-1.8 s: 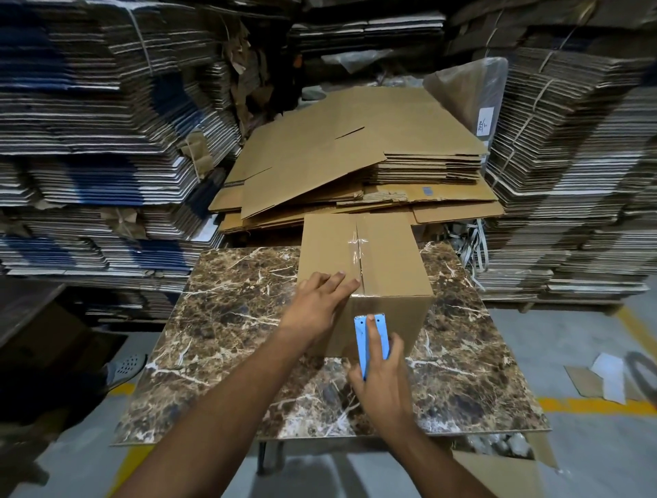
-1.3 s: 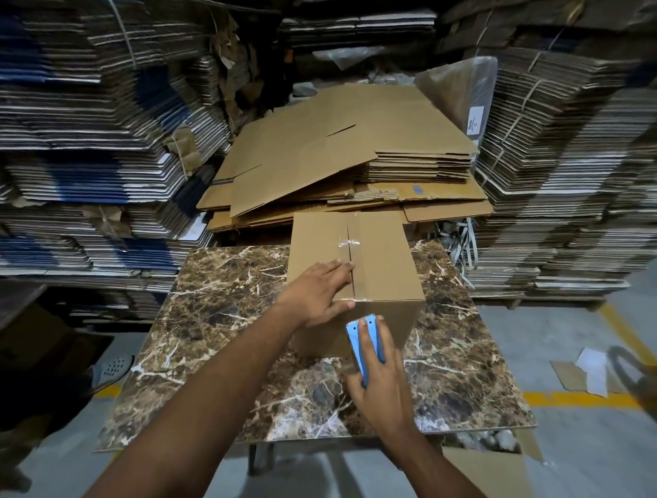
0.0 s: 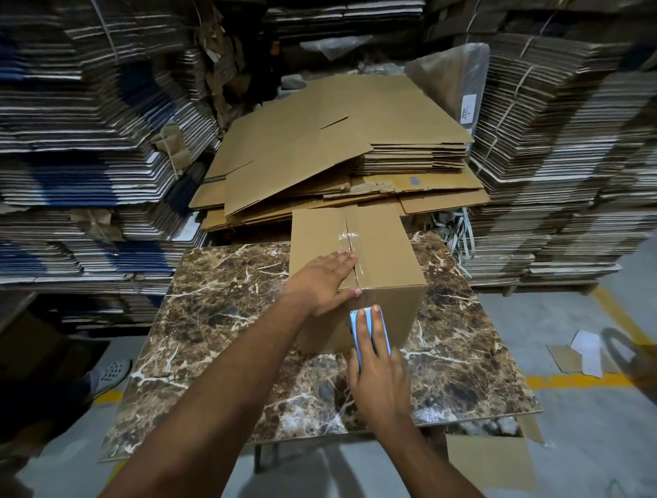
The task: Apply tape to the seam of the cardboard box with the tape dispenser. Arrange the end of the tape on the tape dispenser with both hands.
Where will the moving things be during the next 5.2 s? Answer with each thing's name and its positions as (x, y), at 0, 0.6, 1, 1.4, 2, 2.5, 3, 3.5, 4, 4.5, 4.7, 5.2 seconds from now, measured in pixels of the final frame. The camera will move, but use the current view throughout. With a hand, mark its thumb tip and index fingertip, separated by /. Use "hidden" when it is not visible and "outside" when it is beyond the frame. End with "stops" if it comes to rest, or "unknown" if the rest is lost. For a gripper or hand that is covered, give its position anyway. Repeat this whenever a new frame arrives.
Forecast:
blue tape dispenser with clear tape roll: (370, 339) (363, 344) (360, 389) (373, 375) (379, 377) (399, 339) (395, 301) (346, 238) (340, 247) stops
left hand: (359, 287)/(354, 253) (360, 294)/(353, 252) (360, 293)/(355, 253) (359, 314)/(352, 254) (355, 316)/(354, 256) (388, 320)/(369, 308) (387, 316)/(370, 280) (335, 263)/(340, 243) (314, 273)/(326, 253) (337, 281)/(334, 262) (334, 277)/(334, 271) (336, 281)/(337, 270)
right hand: (354, 354)/(366, 309) (355, 356)/(360, 312) (356, 380)/(359, 350) (372, 363)/(378, 332) (376, 367)/(384, 335) (386, 350)/(418, 295) (396, 316)/(413, 257) (363, 273)/(369, 218) (344, 291)/(347, 255) (354, 283)/(354, 267) (357, 277)/(355, 269) (355, 280)/(353, 274)

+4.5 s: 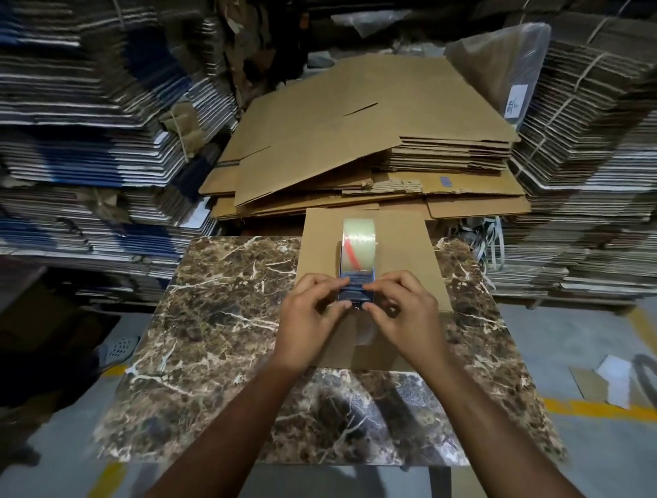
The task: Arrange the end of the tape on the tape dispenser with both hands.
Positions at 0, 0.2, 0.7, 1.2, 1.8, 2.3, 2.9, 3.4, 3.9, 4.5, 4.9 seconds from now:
left hand: (348, 305)/(347, 282) (345, 298)/(346, 292) (347, 305)/(350, 294) (350, 319)/(354, 308) (353, 310)/(354, 303) (347, 305)/(347, 289) (345, 309)/(348, 306) (345, 311)/(348, 311) (345, 313)/(348, 311) stops
right hand: (367, 307)/(369, 289) (372, 301)/(370, 292) (369, 305)/(368, 299) (370, 317)/(367, 312) (372, 310)/(372, 299) (374, 310)/(374, 302) (375, 312)/(374, 303) (377, 312)/(378, 300) (371, 315)/(371, 303) (371, 314)/(376, 286) (379, 314)/(380, 310)

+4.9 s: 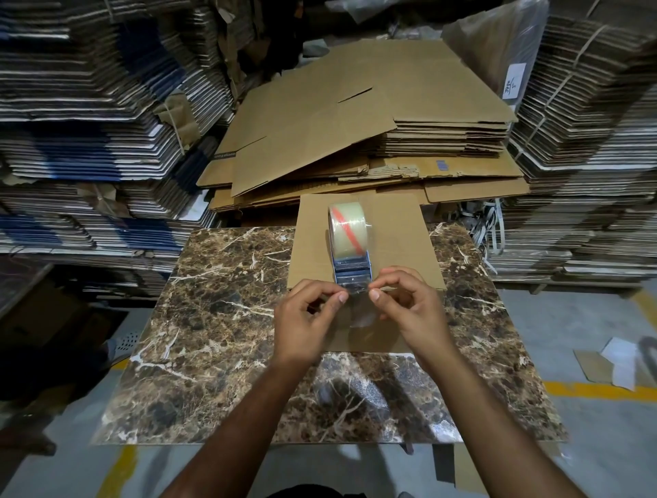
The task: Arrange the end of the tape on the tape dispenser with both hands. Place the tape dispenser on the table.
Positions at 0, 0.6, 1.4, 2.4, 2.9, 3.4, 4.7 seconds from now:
blue tape dispenser with clear tape roll: (349, 244) (350, 245) (351, 247) (351, 250) (352, 250) (352, 268) (212, 311)
left hand: (342, 295)/(343, 293) (343, 296)/(344, 294) (348, 297)/(348, 297) (357, 303)/(328, 291) (307, 285)/(306, 273) (341, 281)/(337, 258) (194, 320)/(208, 310)
right hand: (371, 293)/(371, 288) (373, 295)/(372, 290) (368, 292)/(373, 290) (379, 297)/(405, 290) (394, 265)/(395, 271) (365, 282)/(365, 246) (228, 330)/(224, 309)

